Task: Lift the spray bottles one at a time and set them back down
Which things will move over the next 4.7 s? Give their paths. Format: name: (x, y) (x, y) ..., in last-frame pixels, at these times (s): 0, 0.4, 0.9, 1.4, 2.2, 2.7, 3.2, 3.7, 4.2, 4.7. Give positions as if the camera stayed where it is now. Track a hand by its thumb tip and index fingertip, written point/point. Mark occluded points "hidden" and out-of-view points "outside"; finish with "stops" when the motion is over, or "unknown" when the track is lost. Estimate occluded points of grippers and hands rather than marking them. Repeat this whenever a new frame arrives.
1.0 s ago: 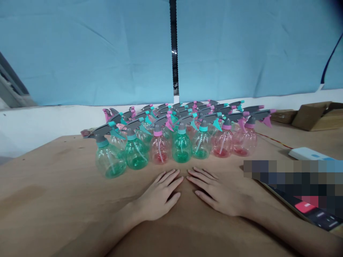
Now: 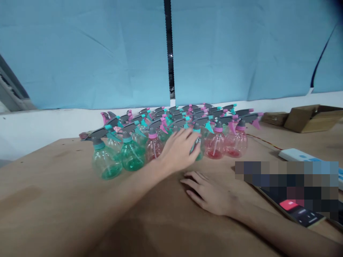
pink spray bottle with grey head: hidden (212, 118) (216, 117) (209, 68) (171, 158) (173, 158) (164, 166) stops
left hand: (198, 144)/(200, 139) (214, 111)/(216, 110) (215, 109)/(216, 105) (203, 41)/(203, 37) (162, 137)/(161, 138) (167, 139)/(163, 135) (163, 149)/(170, 139) (169, 148)/(176, 140) (169, 150)/(177, 141) (170, 148)/(177, 138)
right hand: (190, 192)/(181, 183) (190, 191)/(181, 182) (189, 191)/(181, 182) (190, 191)/(181, 182) (195, 182)/(189, 168) (195, 181)/(190, 172) (192, 189)/(182, 176) (191, 189)/(183, 179) stops

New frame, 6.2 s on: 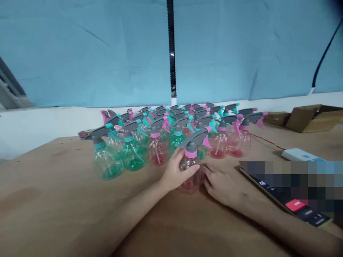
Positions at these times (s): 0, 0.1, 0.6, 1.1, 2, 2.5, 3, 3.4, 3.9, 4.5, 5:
pink spray bottle with grey head: (190, 169) (199, 167) (233, 151) (227, 147) (216, 142) stops
left hand: (198, 165)/(196, 152) (204, 171)/(198, 147) (219, 167)/(217, 148) (212, 180)/(214, 162) (178, 189)/(179, 171) (178, 189)/(180, 171) (178, 188)/(180, 172) (177, 188)/(180, 172) (178, 188)/(180, 172) (177, 188)/(180, 173) (175, 186)/(181, 182)
right hand: (207, 177)/(198, 171) (215, 176)/(207, 169) (230, 163)/(235, 143) unknown

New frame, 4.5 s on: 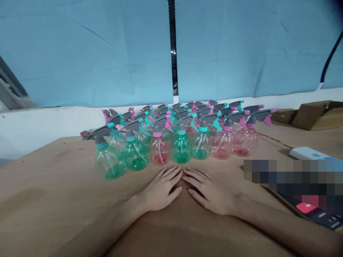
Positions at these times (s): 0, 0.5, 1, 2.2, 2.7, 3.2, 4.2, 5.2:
pink spray bottle with grey head: (242, 123) (244, 123) (245, 122) (190, 178) (186, 177) (184, 171) (185, 175) (185, 176)
left hand: (181, 188)/(183, 172) (179, 186)/(185, 181) (179, 186)/(185, 182) (173, 180)/(176, 159) (178, 174)/(174, 146) unknown
right hand: (190, 190)/(181, 177) (239, 121)/(233, 114) (251, 99)/(251, 97) (211, 142)/(206, 140) (203, 159)/(205, 134) (196, 194)/(192, 167) (198, 194)/(189, 174) (199, 194)/(189, 175)

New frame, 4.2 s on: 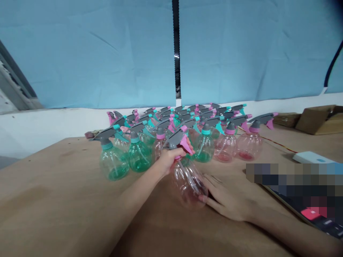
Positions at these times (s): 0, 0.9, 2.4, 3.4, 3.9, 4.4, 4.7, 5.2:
pink spray bottle with grey head: (188, 177) (189, 178) (195, 182) (242, 151) (256, 142) (251, 143) stops
pink spray bottle with grey head: (249, 143) (249, 143) (249, 143) (249, 143) (244, 137) hidden hidden hidden
left hand: (187, 154)/(195, 140) (189, 155)/(192, 149) (207, 167)/(203, 155) (202, 208)/(201, 185) (202, 209)/(201, 185) (201, 210)/(201, 186) (200, 210)/(200, 185) (184, 203)/(188, 182)
right hand: (201, 197)/(192, 176) (202, 197)/(192, 178) (208, 182)/(200, 167) unknown

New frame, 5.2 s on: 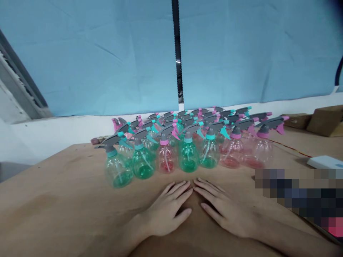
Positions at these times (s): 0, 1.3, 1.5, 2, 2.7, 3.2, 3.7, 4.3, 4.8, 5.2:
pink spray bottle with grey head: (132, 131) (130, 129) (130, 129) (126, 112) (191, 181) (194, 184) (195, 183) (197, 185) (194, 187) (194, 187)
right hand: (202, 205)/(192, 187) (207, 204)/(193, 191) (208, 204)/(193, 191) (208, 203)/(193, 190) (215, 194)/(206, 169) (213, 202)/(200, 174) (213, 204)/(199, 181) (209, 221)/(202, 173) (209, 228)/(199, 175) (209, 227)/(200, 177)

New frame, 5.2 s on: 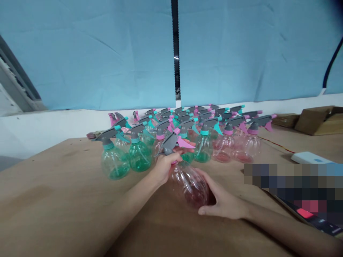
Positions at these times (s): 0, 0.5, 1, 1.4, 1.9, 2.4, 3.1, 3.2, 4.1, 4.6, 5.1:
pink spray bottle with grey head: (186, 178) (186, 178) (185, 178) (185, 178) (185, 178) (186, 179) (103, 194) (97, 191) (110, 164) (115, 158) (114, 157)
green spray bottle with grey head: (115, 158) (115, 158) (115, 158) (115, 158) (115, 158) (115, 158) (115, 158) (115, 158) (121, 148) (123, 144) (124, 143)
left hand: (183, 159)/(194, 151) (182, 159)/(192, 141) (181, 158)/(188, 145) (182, 158)/(189, 140) (182, 158)/(188, 151) (183, 160)/(185, 159) (106, 170)/(102, 166) (102, 168)/(97, 166) (110, 148)/(111, 146) (115, 143)/(116, 142) (130, 173)/(133, 162)

